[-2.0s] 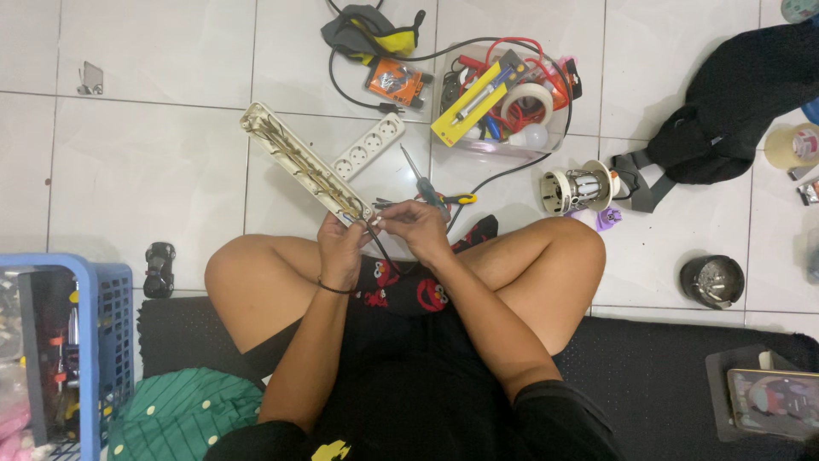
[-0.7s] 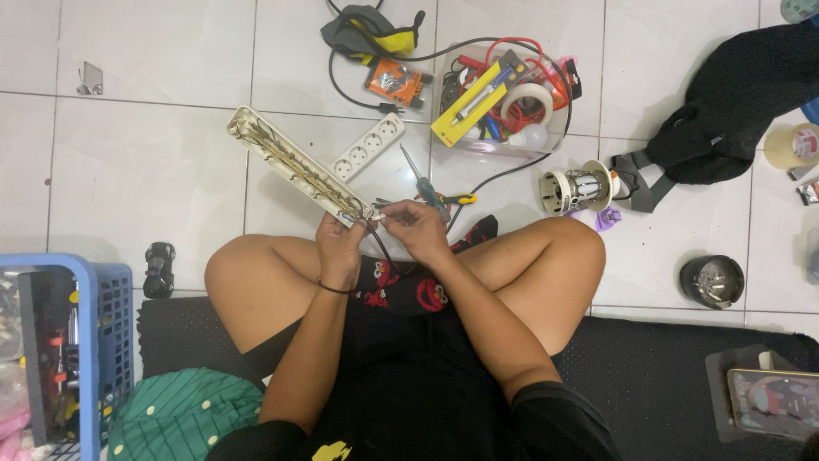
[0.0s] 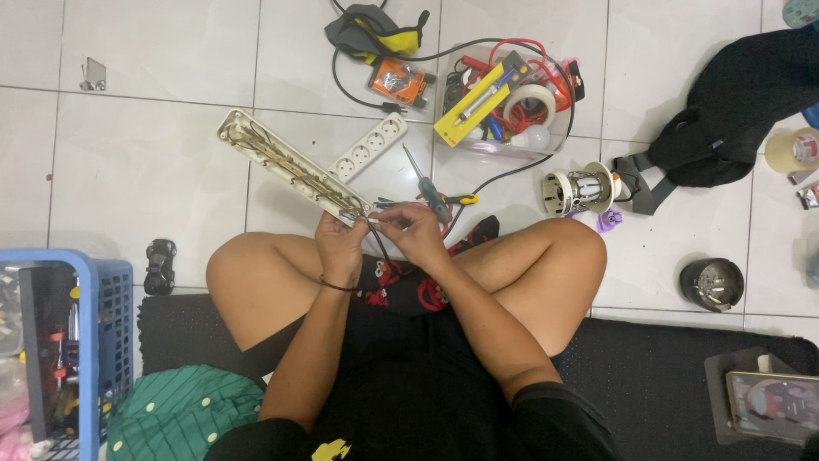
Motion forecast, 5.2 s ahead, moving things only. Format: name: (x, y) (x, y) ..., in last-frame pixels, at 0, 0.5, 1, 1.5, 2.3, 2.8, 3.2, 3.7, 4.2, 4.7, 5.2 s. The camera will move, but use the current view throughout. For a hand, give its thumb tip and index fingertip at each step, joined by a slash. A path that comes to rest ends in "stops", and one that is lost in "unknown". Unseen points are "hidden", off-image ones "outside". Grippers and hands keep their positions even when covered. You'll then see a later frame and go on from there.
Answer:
open white power strip base with black cord: (293, 166) (292, 166) (304, 159) (300, 160) (299, 160) (291, 163) (296, 165) (296, 174) (294, 181) (294, 184) (297, 189)
left hand: (365, 211)/(355, 194) (363, 210)/(353, 194) (367, 211)/(353, 195) (366, 211)/(353, 195) (365, 214)/(352, 198) (362, 210)/(350, 194) (370, 215)/(359, 198) (370, 217)/(360, 204) (372, 217)/(361, 215) stops
right hand: (368, 218)/(367, 209) (366, 217)/(373, 212) (376, 221)/(368, 211) (377, 222)/(379, 216) (371, 225)/(371, 217) (377, 216)/(379, 207) (379, 224)/(377, 214) (383, 230)/(376, 218) stops

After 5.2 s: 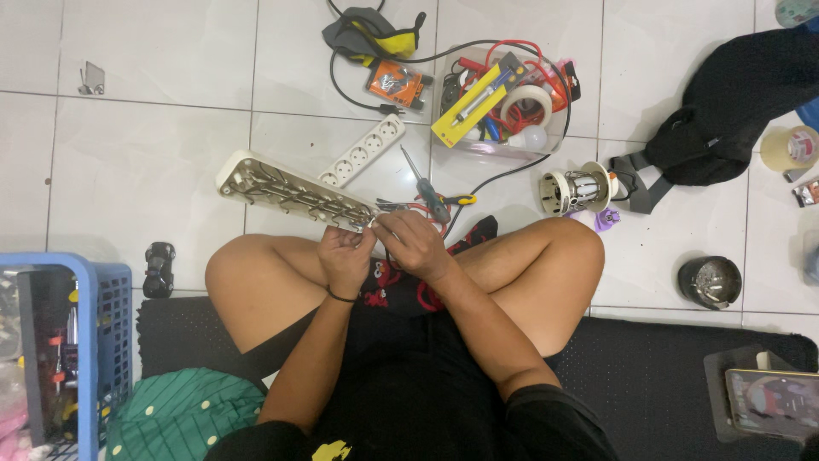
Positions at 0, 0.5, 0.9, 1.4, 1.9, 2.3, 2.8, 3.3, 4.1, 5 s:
open white power strip base with black cord: (296, 191) (299, 186) (299, 173) (295, 175) (301, 167) (336, 156) (350, 152) (396, 161) (401, 156) (426, 166)
left hand: (372, 223)/(359, 212) (375, 218)/(363, 209) (374, 215)/(363, 204) (372, 215)/(363, 203) (373, 215)/(363, 203) (376, 217)/(364, 193) (380, 230)/(350, 186) (391, 241)/(374, 194) (374, 231)/(362, 210) (373, 240)/(371, 219)
right hand: (383, 235)/(377, 222) (380, 215)/(382, 208) (380, 214)/(381, 207) (380, 217)/(383, 212) (379, 217)/(381, 212) (382, 223)/(375, 205) (390, 234)/(382, 220) (390, 236)/(385, 226) (379, 243)/(369, 204) (374, 232)/(377, 198)

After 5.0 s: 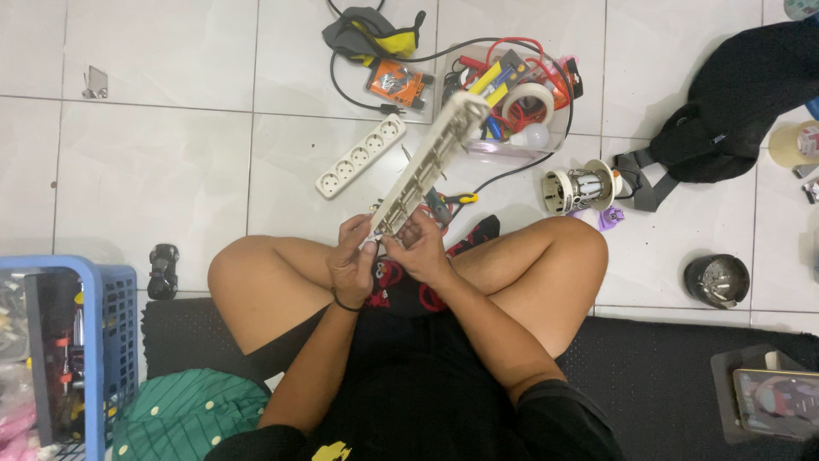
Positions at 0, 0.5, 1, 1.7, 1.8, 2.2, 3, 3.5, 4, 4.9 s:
open white power strip base with black cord: (427, 166) (414, 159) (391, 167) (355, 159) (354, 160) (347, 160) (330, 182) (282, 170) (249, 172) (288, 166)
screwdriver with green-grey handle: (434, 200) (434, 200) (434, 200) (434, 200) (434, 200) (434, 200) (434, 200) (423, 181) (425, 178) (404, 211)
left hand: (375, 241)/(372, 219) (377, 235)/(365, 210) (377, 237)/(365, 216) (379, 239)/(383, 216) (379, 243)/(383, 218) (382, 241)/(384, 218) (382, 239)/(380, 222) (358, 215)/(354, 205) (332, 196)/(320, 180) (352, 181)/(352, 173)
right hand: (375, 233)/(378, 199) (376, 235)/(377, 207) (381, 241)/(376, 206) (382, 235)/(372, 193) (384, 235)/(374, 195) (382, 239)/(372, 196) (384, 242)/(374, 203) (424, 186)/(432, 168) (425, 180)/(441, 172) (419, 216)/(427, 219)

